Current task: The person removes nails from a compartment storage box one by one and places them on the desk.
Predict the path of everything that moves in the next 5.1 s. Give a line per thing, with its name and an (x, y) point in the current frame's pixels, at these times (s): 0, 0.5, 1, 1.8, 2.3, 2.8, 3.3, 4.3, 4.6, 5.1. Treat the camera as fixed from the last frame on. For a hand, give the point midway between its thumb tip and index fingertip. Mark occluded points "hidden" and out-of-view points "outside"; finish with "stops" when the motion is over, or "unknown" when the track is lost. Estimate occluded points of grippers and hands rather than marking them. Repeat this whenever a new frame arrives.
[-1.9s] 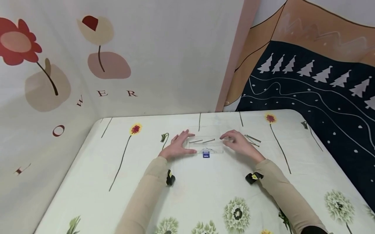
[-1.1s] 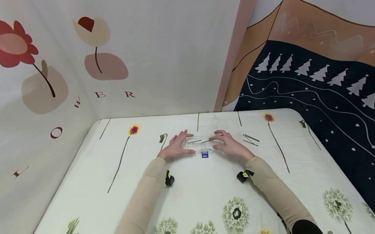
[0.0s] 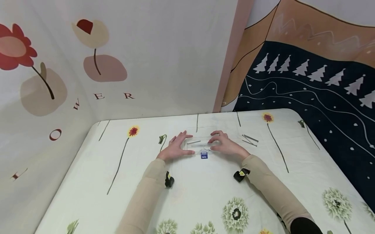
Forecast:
long metal nail: (206, 144) (206, 144) (208, 143) (225, 140) (233, 142) (245, 140) (254, 136) (256, 138) stops
right hand: (205, 147) (205, 144) (207, 143) (224, 140) (232, 141) (244, 137) (254, 135) (257, 136) (256, 137) (241, 137)

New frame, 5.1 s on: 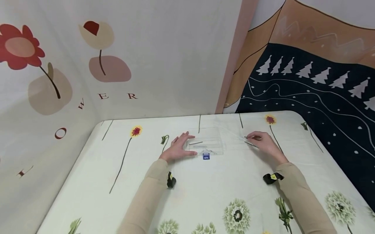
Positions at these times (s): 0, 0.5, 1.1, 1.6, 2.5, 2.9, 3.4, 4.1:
long metal nail: (196, 142) (196, 142) (196, 142) (196, 142) (196, 142) (197, 143) (199, 144) (206, 140)
right hand: (243, 139) (231, 139) (216, 139) (206, 140) (195, 146) (194, 148) (195, 146) (199, 140)

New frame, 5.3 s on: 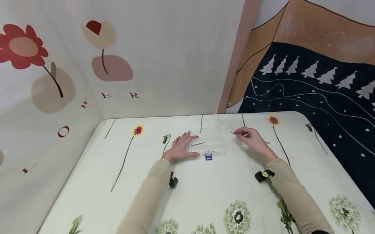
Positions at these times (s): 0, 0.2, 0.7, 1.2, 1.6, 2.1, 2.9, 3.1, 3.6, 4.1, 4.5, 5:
long metal nail: (236, 134) (242, 133) (253, 134) (258, 138) stops
right hand: (231, 134) (237, 133) (248, 134) (253, 137) (254, 135) (241, 139) (219, 141) (214, 139) (202, 140) (196, 142) (192, 144) (192, 145)

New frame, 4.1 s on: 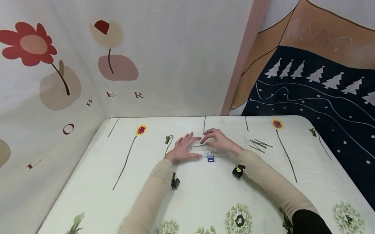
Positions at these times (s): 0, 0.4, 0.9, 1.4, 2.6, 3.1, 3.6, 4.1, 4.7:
long metal nail: (200, 146) (200, 146) (200, 146) (200, 145) (203, 140) (208, 136) (218, 137) (231, 137) (243, 138)
right hand: (198, 144) (195, 145) (195, 146) (194, 147) (194, 140) (201, 137) (211, 138) (224, 137) (236, 139)

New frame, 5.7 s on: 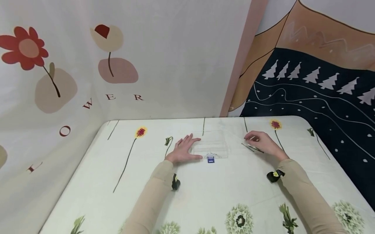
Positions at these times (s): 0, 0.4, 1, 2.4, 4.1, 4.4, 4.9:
short metal nail: (214, 154) (214, 154) (214, 154) (217, 154) (225, 150) (233, 150) (244, 151)
right hand: (241, 140) (231, 142) (219, 147) (214, 158) (222, 151) (230, 151) (240, 152)

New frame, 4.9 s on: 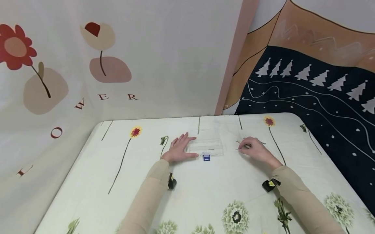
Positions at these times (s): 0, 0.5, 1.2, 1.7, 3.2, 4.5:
right hand: (235, 149) (238, 149) (220, 147) (213, 153) (214, 156) (216, 157)

